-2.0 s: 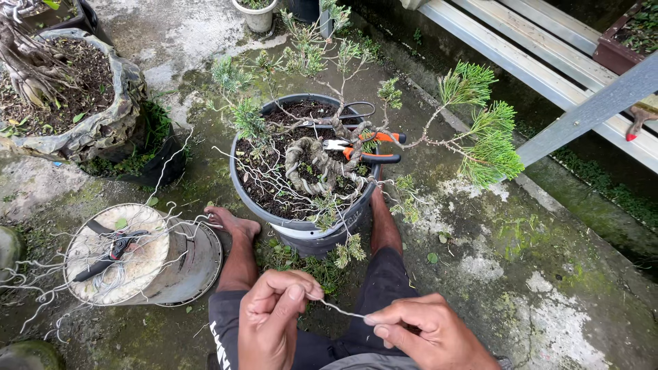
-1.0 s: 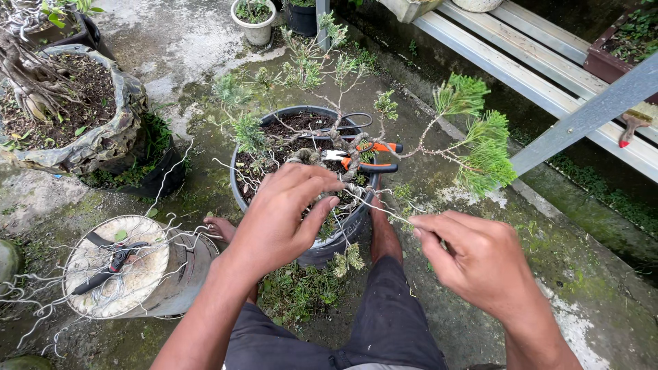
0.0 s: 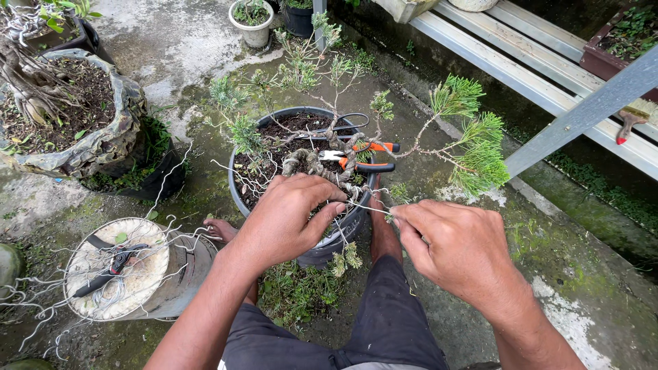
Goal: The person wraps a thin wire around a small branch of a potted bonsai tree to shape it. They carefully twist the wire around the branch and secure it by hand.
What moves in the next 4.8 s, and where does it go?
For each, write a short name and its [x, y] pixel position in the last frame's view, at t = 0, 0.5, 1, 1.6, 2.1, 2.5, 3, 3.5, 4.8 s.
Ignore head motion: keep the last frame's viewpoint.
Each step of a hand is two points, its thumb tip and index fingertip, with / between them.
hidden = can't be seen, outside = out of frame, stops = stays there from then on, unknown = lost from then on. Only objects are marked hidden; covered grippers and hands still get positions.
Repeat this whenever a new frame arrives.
short thin silver wire: [368, 208] [368, 206] [366, 205] [368, 199] [369, 193] [369, 199] [369, 200] [362, 218] [346, 226]
right hand: [406, 221]/[397, 214] [399, 214]/[406, 221] [395, 215]/[406, 224] [397, 204]/[411, 215] [399, 195]/[408, 204] [400, 208]/[401, 209] [402, 210]/[401, 211] [377, 257]/[371, 236] [355, 247]/[346, 240]

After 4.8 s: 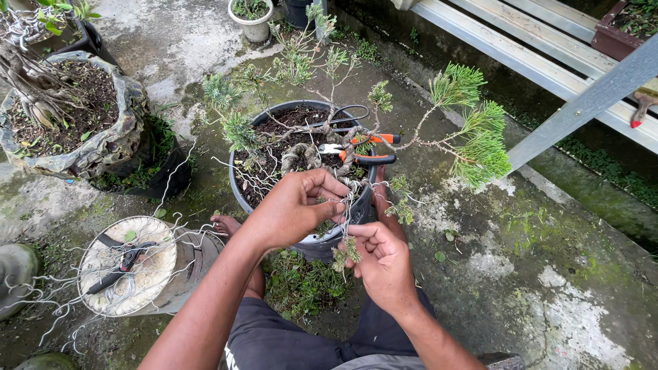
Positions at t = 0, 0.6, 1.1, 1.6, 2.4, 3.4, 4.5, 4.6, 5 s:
short thin silver wire: [347, 220] [353, 215] [355, 215] [361, 193] [360, 192] [350, 208] [346, 206] stops
left hand: [342, 208]/[346, 198] [311, 184]/[333, 191] [354, 222]/[352, 225] [316, 194]/[321, 195] [320, 200]/[341, 190] [345, 213]/[345, 202] [349, 217]/[347, 210] stops
right hand: [356, 241]/[347, 233] [362, 232]/[359, 224] [359, 235]/[357, 237] [392, 200]/[385, 203] [384, 195]/[381, 202] [347, 229]/[349, 229] [353, 201]/[343, 194] [351, 201]/[342, 192] [348, 199]/[339, 191]

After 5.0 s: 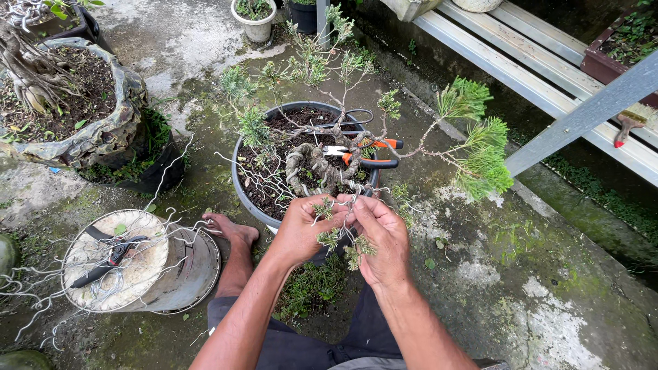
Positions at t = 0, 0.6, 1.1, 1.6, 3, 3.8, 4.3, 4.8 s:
short thin silver wire: [350, 206] [347, 205] [342, 202] [340, 200] [349, 214] [340, 199] [336, 192] [343, 204]
left hand: [349, 217]/[348, 213] [348, 221]/[350, 215] [324, 206]/[330, 206] [321, 207]/[330, 206] [347, 238]/[348, 229] [322, 204]/[328, 201] [315, 191]/[318, 189] [331, 210]/[327, 234]
right hand: [355, 199]/[345, 191] [359, 197]/[347, 192] [361, 198]/[351, 192] [358, 201]/[349, 188] [361, 202]/[350, 205] [365, 186]/[348, 189] [357, 194]/[346, 198] [354, 198]/[346, 194]

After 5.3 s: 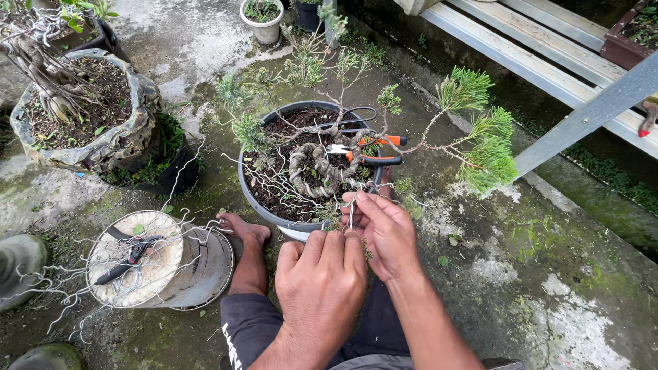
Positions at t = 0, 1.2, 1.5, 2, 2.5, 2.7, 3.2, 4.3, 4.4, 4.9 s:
short thin silver wire: [352, 213] [348, 213] [344, 201] [352, 194] [351, 196] [351, 195] [364, 210] [359, 201] [358, 199] [380, 231]
left hand: [352, 235]/[352, 250] [371, 226]/[355, 215] [327, 216]/[334, 207] [323, 179]/[328, 188] [332, 185]/[334, 195] [330, 179]/[332, 165] [380, 231]/[378, 232] [348, 195]/[352, 194] [349, 194]/[354, 193] [350, 192]/[356, 189]
right hand: [359, 196]/[346, 195] [352, 209]/[350, 210] [359, 207]/[355, 201] [361, 199]/[352, 195] [358, 196]/[348, 197] [359, 197]/[351, 196] [371, 196]/[354, 203] [361, 207]/[358, 203] [360, 207]/[357, 200] [364, 198]/[361, 190]

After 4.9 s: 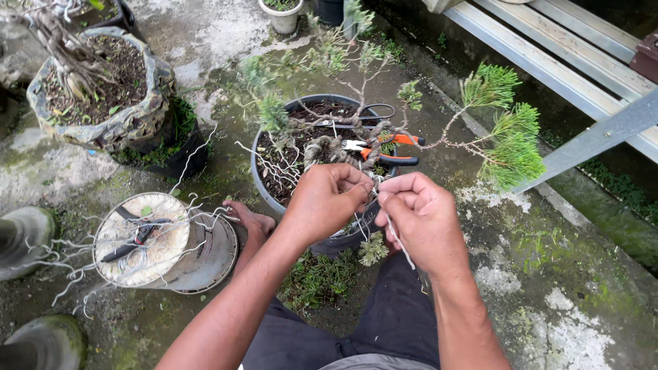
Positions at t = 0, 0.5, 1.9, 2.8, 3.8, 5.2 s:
short thin silver wire: [395, 232] [381, 202] [415, 229] [411, 223] [403, 215] [378, 192]
left hand: [367, 190]/[373, 188] [364, 191]/[371, 187] [420, 228]/[414, 224] [415, 229]/[410, 225] [411, 228]/[408, 222] [394, 213]/[392, 210]
right hand: [381, 197]/[378, 189] [392, 217]/[392, 204] [390, 202]/[397, 207] [406, 208]/[396, 209] [409, 248]/[390, 202] [391, 189]/[390, 199]

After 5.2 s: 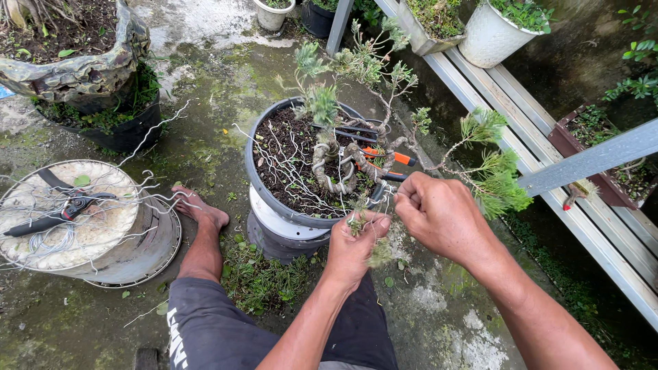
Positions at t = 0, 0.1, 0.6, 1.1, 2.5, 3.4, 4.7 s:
short thin silver wire: [383, 199] [384, 198] [384, 211] [380, 220] [388, 214] [379, 210] [377, 209]
left hand: [390, 222]/[387, 220] [390, 223]/[387, 221] [380, 232]/[383, 226] [373, 225]/[375, 216] [379, 224]/[384, 212] [376, 227]/[375, 215] [369, 221]/[368, 224]
right hand: [404, 198]/[401, 207] [405, 201]/[402, 208] [389, 227]/[385, 223] [379, 231]/[378, 216] [396, 232]/[391, 221] [395, 209]/[373, 195] [386, 207]/[381, 204]

